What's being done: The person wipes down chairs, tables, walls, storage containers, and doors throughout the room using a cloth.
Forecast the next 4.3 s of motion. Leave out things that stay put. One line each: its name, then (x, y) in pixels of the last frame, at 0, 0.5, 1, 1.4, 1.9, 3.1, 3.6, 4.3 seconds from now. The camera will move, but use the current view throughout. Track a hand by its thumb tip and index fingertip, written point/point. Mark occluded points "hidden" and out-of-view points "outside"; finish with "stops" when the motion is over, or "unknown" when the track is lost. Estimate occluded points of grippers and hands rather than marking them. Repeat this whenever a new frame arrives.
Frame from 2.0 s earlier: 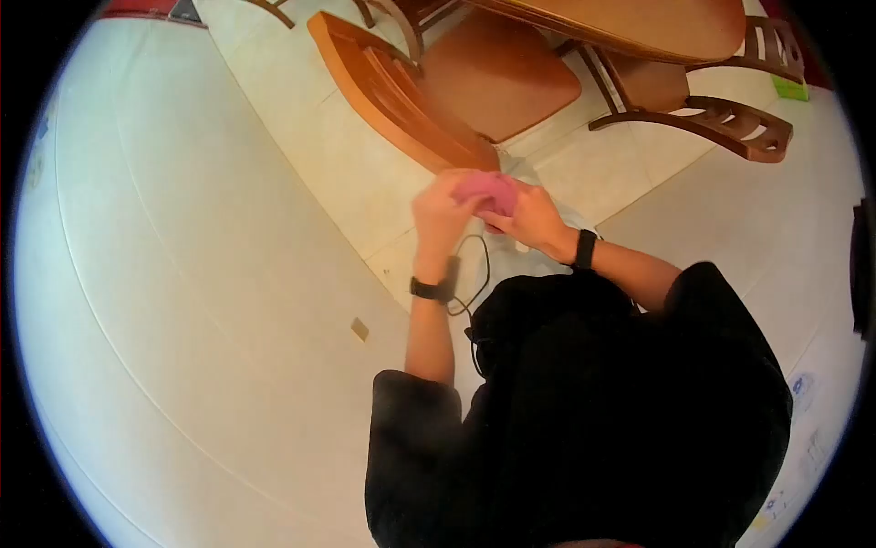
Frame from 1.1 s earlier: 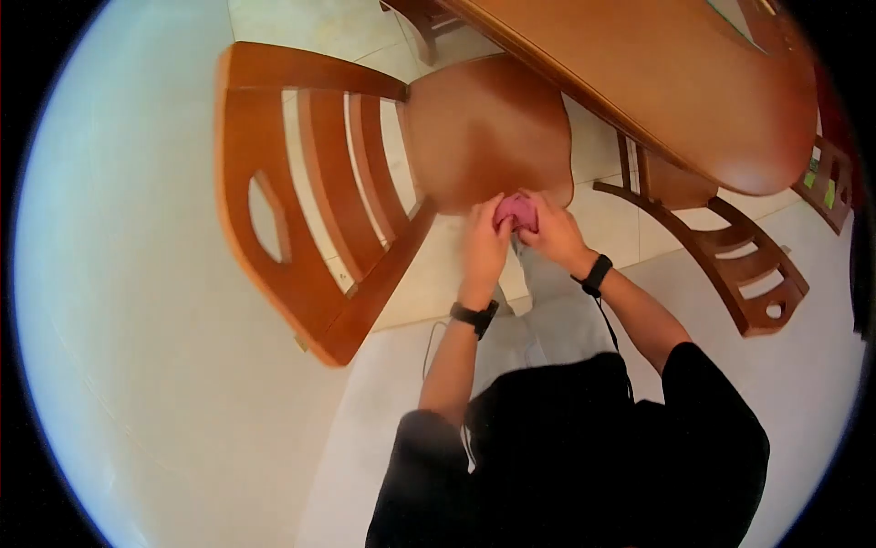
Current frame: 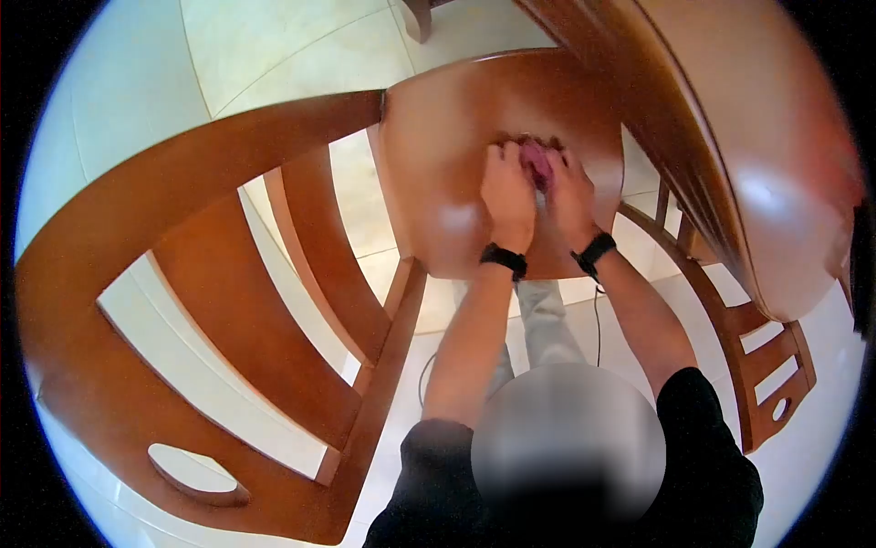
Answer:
pink cloth: (537, 163) (483, 192) (504, 203) (522, 212) (560, 126) (570, 199) (485, 239) (546, 259)
left hand: (518, 163)/(518, 155) (473, 196)/(464, 194) (622, 138)/(616, 129) (504, 212)/(500, 204) (534, 119)/(530, 116) (548, 196)/(547, 190) (466, 247)/(462, 241) (529, 258)/(528, 253)
right hand: (549, 169)/(543, 153) (502, 192)/(495, 181) (637, 170)/(638, 157) (539, 219)/(530, 202) (567, 135)/(564, 108) (577, 204)/(579, 189) (496, 245)/(493, 233) (550, 263)/(552, 255)

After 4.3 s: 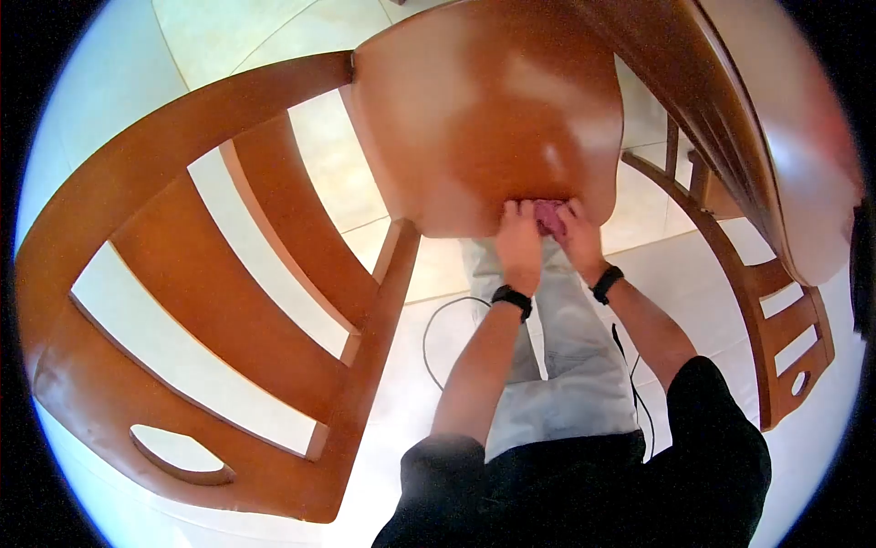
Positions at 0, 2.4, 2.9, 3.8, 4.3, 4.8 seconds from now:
pink cloth: (549, 216) hidden hidden hidden hidden (843, 247)

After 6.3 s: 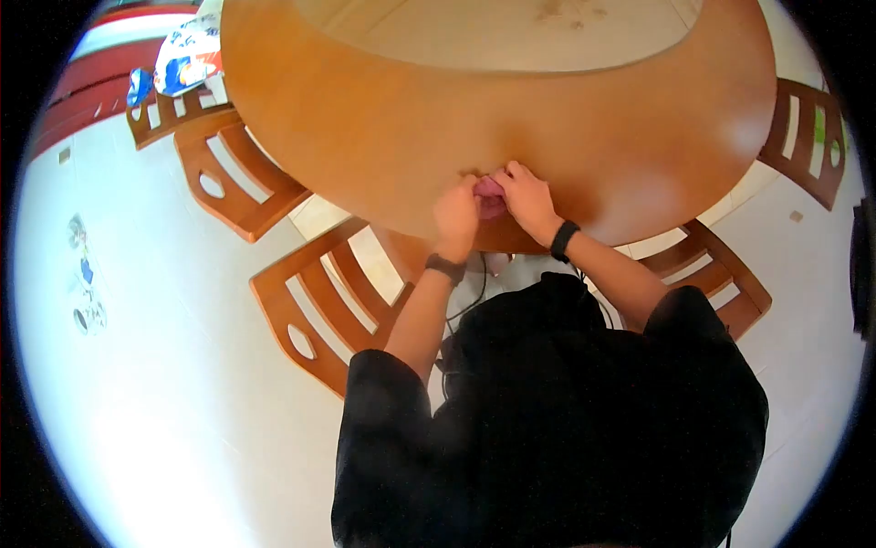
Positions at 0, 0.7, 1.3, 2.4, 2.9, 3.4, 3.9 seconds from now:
pink cloth: (490, 196) (494, 245) (437, 369) (337, 463) (310, 454) (285, 496) (300, 504)
left hand: (475, 195)/(475, 187) (480, 246)/(477, 240) (435, 373)/(427, 368) (340, 468)/(333, 471) (313, 462)/(305, 464) (293, 497)/(289, 503) (306, 504)/(303, 512)
right hand: (506, 186)/(498, 179) (499, 236)/(489, 231) (444, 366)/(432, 363) (340, 457)/(337, 459) (316, 446)/(311, 447) (285, 488)/(279, 495) (298, 496)/(294, 505)

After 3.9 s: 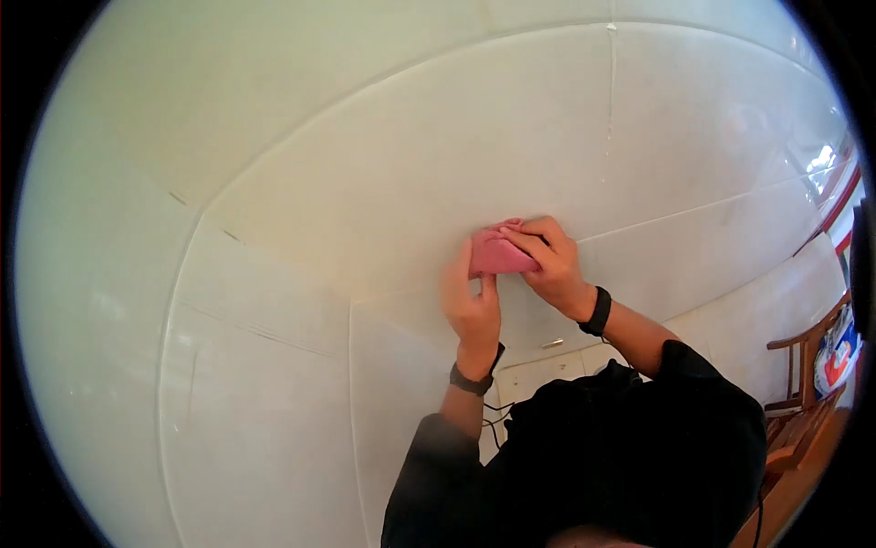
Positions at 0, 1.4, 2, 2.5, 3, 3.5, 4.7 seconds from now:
pink cloth: (501, 249) (540, 230) (564, 170) (554, 186) (540, 209) (576, 186) (499, 335)
left hand: (487, 262)/(470, 240) (521, 253)/(520, 227) (542, 198)/(540, 167) (531, 215)/(531, 185) (520, 233)/(521, 205) (547, 204)/(545, 175) (494, 352)/(472, 341)
right hand: (520, 253)/(510, 232) (544, 229)/(536, 204) (576, 171)/(566, 143) (564, 182)/(555, 158) (548, 208)/(539, 187) (581, 187)/(581, 169) (516, 336)/(495, 322)

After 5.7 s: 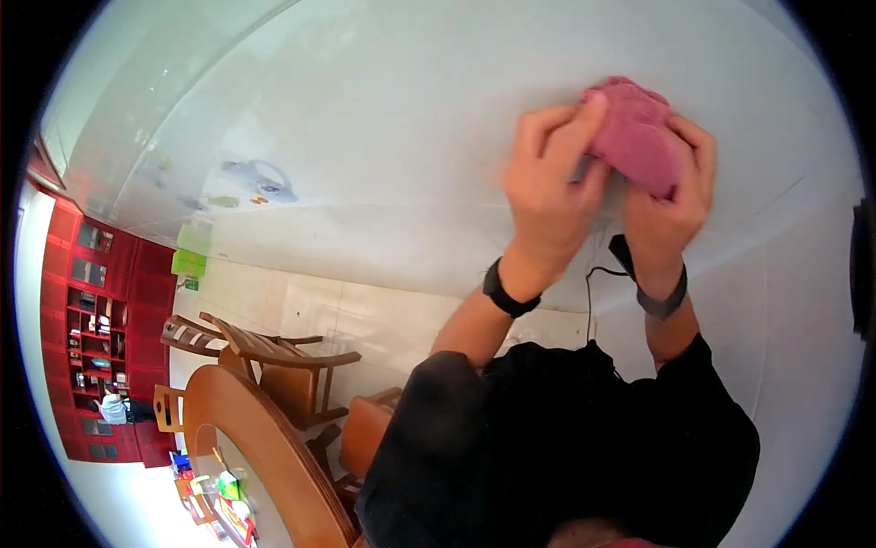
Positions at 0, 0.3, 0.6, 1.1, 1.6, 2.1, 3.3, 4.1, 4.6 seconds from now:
pink cloth: (634, 134) (679, 217) (625, 244) (657, 232) (649, 283) (734, 503) hidden hidden hidden
left hand: (598, 145)/(602, 97) (655, 221)/(671, 193) (605, 246)/(618, 224) (638, 226)/(652, 210) (632, 286)/(643, 271) (731, 491)/(748, 496) unknown
right hand: (635, 150)/(646, 115) (667, 216)/(681, 207) (626, 244)/(636, 234) (648, 234)/(664, 224) (652, 294)/(662, 282) (723, 505)/(736, 509) unknown

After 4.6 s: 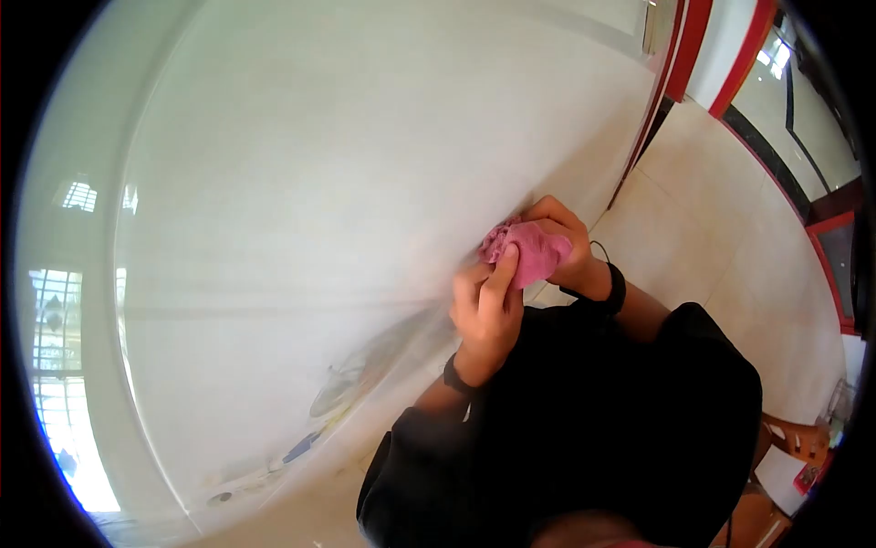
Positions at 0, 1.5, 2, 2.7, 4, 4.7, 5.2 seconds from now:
pink cloth: (526, 252) (694, 71) (625, 29) outside outside outside outside
left hand: (503, 263)/(510, 244) (702, 104)/(697, 85) (649, 40)/(633, 34) outside outside outside outside
right hand: (509, 252)/(514, 238) (698, 60)/(685, 48) (638, 38)/(623, 26) outside outside outside outside

